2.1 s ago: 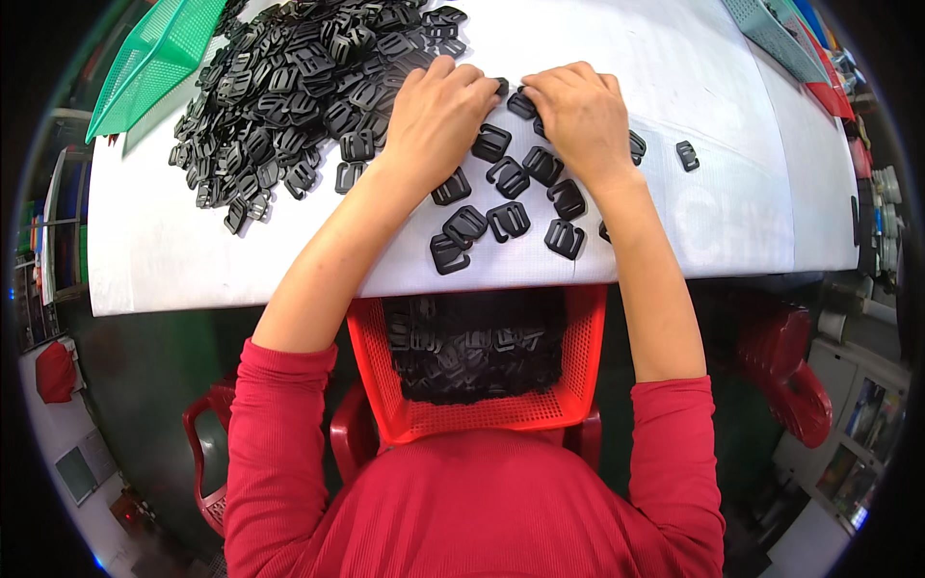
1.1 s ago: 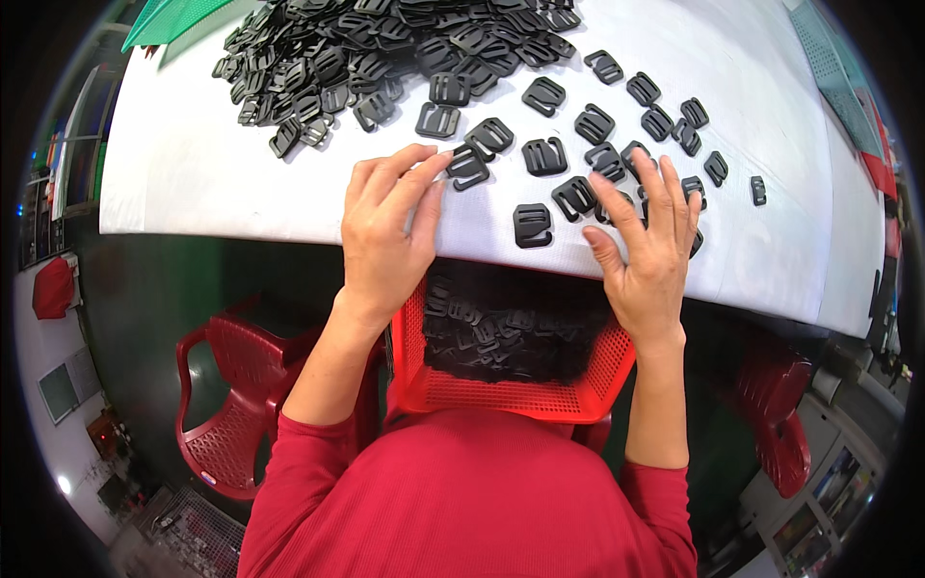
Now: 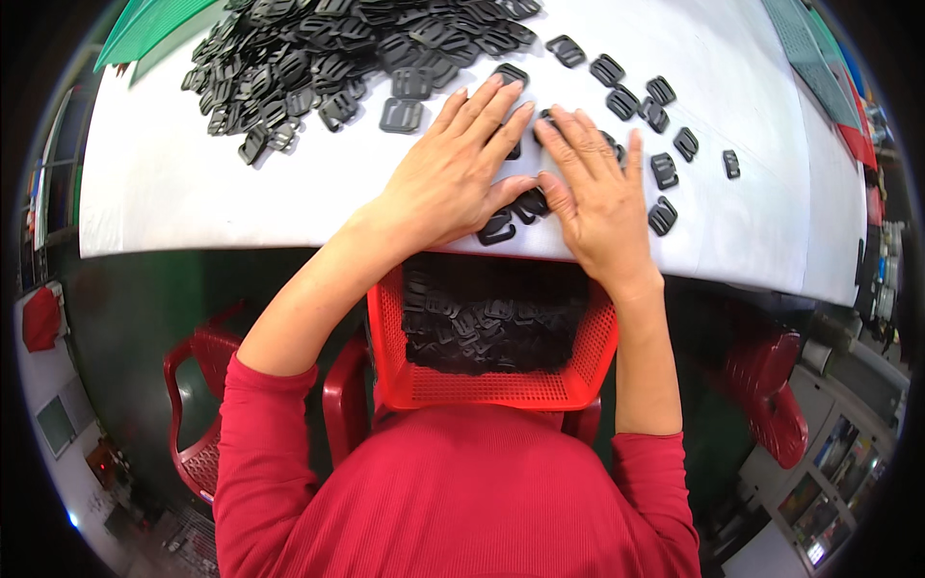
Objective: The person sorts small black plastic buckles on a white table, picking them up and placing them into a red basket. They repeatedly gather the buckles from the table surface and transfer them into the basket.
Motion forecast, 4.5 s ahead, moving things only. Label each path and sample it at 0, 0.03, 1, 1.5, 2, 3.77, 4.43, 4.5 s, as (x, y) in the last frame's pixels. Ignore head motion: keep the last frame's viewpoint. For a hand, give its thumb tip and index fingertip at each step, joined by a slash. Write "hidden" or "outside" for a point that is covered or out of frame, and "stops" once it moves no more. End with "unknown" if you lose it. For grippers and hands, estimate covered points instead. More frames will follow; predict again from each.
black plastic buckle: hidden hidden hidden (622, 126) (595, 191) (576, 253) (577, 233) (588, 238)
left hand: (518, 176)/(525, 104) (515, 182)/(525, 110) (582, 86)/(592, 45) (603, 119)/(597, 110) (577, 166)/(574, 198) (565, 219)/(560, 257) (574, 213)/(578, 239) (581, 214)/(581, 238)
right hand: (533, 181)/(541, 127) (531, 187)/(537, 134) (672, 112)/(680, 85) (622, 142)/(627, 133) (585, 178)/(578, 171) (663, 134)/(651, 127) (591, 197)/(579, 214) (617, 181)/(590, 209)

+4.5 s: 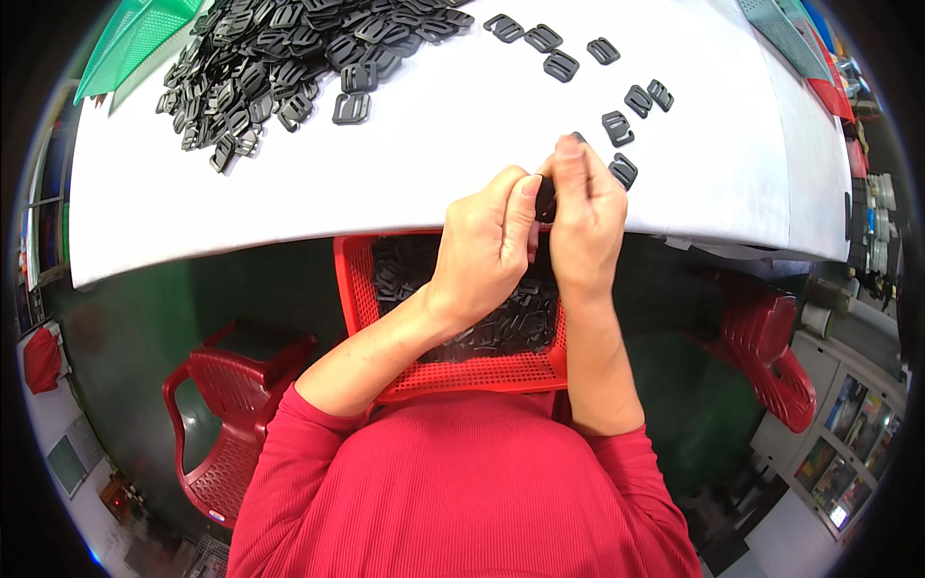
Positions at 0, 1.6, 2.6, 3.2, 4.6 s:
bunch of black buckles: hidden hidden outside (531, 83) (534, 74)
left hand: (531, 175)/(538, 202) (374, 14)/outside outside (474, 133)/(502, 101) (455, 147)/(461, 117)
right hand: (565, 140)/(545, 173) outside outside (566, 85)/(569, 66) (527, 132)/(526, 116)

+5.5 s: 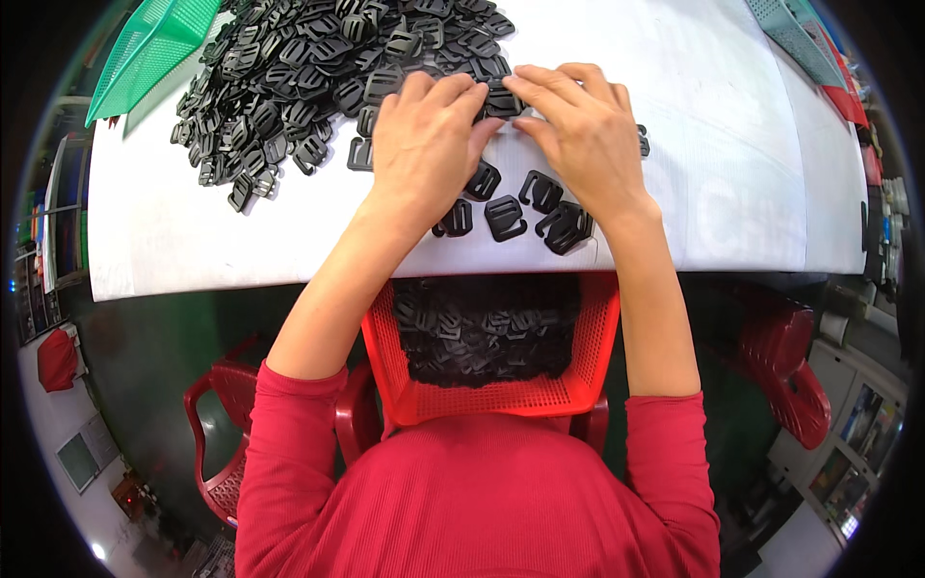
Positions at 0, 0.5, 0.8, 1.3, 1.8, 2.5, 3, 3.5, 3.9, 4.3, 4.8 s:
bunch of black buckles: (556, 108) (586, 118) (586, 118) (586, 118) (586, 118) (582, 113) (578, 96) hidden hidden hidden hidden
black plastic buckle: hidden (614, 197) (615, 194) (608, 200) (584, 209) hidden hidden hidden hidden hidden hidden
left hand: (490, 121)/(483, 90) (509, 114)/(514, 87) (485, 124)/(489, 89) (473, 242)/(480, 194) (467, 234)/(483, 186) (536, 162)/(550, 134) (541, 129)/(542, 108) (545, 118)/(543, 101) (555, 77)/(553, 67) (470, 105)/(475, 82) (471, 192)/(475, 167)
right hand: (523, 117)/(520, 97) (619, 187)/(620, 168) (562, 238)/(569, 218) (574, 229)/(606, 186) (544, 245)/(562, 196) (598, 181)/(609, 151) (584, 160)/(593, 135) (615, 117)/(621, 98) (591, 128)/(592, 108) (610, 136)/(606, 122) (629, 122)/(632, 92)

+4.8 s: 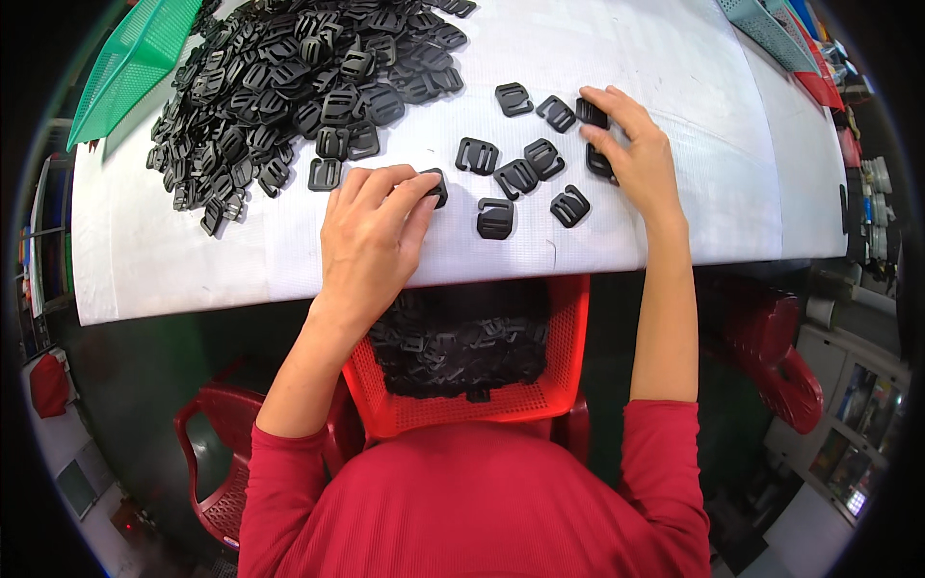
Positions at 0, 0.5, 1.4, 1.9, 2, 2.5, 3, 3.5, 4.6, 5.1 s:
black plastic buckle: (494, 218) (494, 218) (494, 218) (494, 218) (494, 218) (416, 244) hidden hidden hidden hidden
black plastic buckle: (569, 207) (569, 207) (569, 207) (450, 193) (464, 202) (464, 202) hidden hidden hidden hidden
black plastic buckle: (513, 98) (513, 98) (513, 98) (513, 98) (513, 98) (454, 118) hidden hidden hidden hidden
left hand: (428, 205)/(430, 181) (449, 181)/(463, 146) (342, 198)/(335, 168) (365, 231)/(352, 187) (355, 232)/(342, 184) (458, 236)/(422, 141) (435, 380)/(426, 269) (391, 170)/(377, 114) (401, 229)/(401, 194) (361, 178)/(347, 148)
right hand: (587, 123)/(589, 92) (604, 161)/(609, 136) (390, 159)/(384, 143) (437, 187)/(431, 146) (477, 177)/(474, 135) (481, 154)/(468, 111) (475, 334)/(456, 287) (397, 90)/(394, 63) (436, 164)/(427, 139) (401, 98)/(390, 76)

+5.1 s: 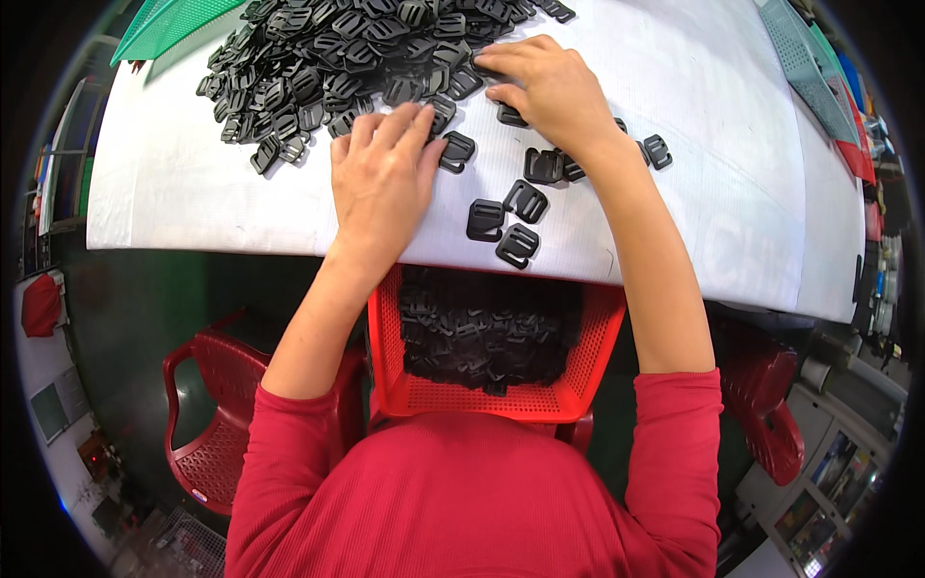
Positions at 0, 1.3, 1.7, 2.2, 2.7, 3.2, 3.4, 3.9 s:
left hand: (436, 150)/(429, 117) (586, 147)/(590, 125) (546, 71)/(546, 47) (485, 264)/(463, 121) (520, 253)/(508, 114) (491, 335)/(511, 225) (495, 354)/(519, 247) (506, 178)/(521, 127)
right hand: (489, 83)/(483, 59) (603, 199)/(609, 183) (612, 186)/(628, 154) (558, 134)/(566, 79) (506, 176)/(510, 113) (501, 287)/(501, 233) (532, 292)/(519, 248) outside

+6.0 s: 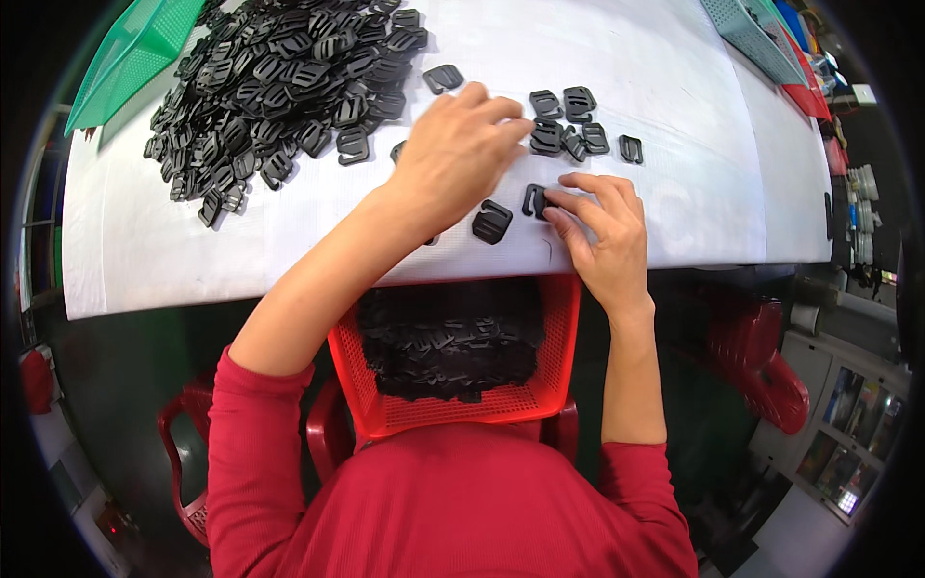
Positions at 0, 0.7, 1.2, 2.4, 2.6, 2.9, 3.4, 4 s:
black plastic buckle: (491, 221) (491, 221) (491, 221) (491, 221) (491, 221) (485, 262) hidden hidden
left hand: (513, 148)/(520, 126) (556, 121)/(560, 107) (533, 151)/(544, 125) (499, 144)/(469, 61) (500, 180)/(477, 96) (480, 249)/(475, 177) (310, 338)/(289, 295) (364, 392)/(347, 312)
right hand: (555, 207)/(560, 186) (588, 167)/(585, 146) (622, 160)/(625, 142) (546, 107)/(556, 68) (515, 138)/(515, 95) (473, 224)/(471, 174) (617, 309)/(615, 265) (597, 361)/(570, 329)

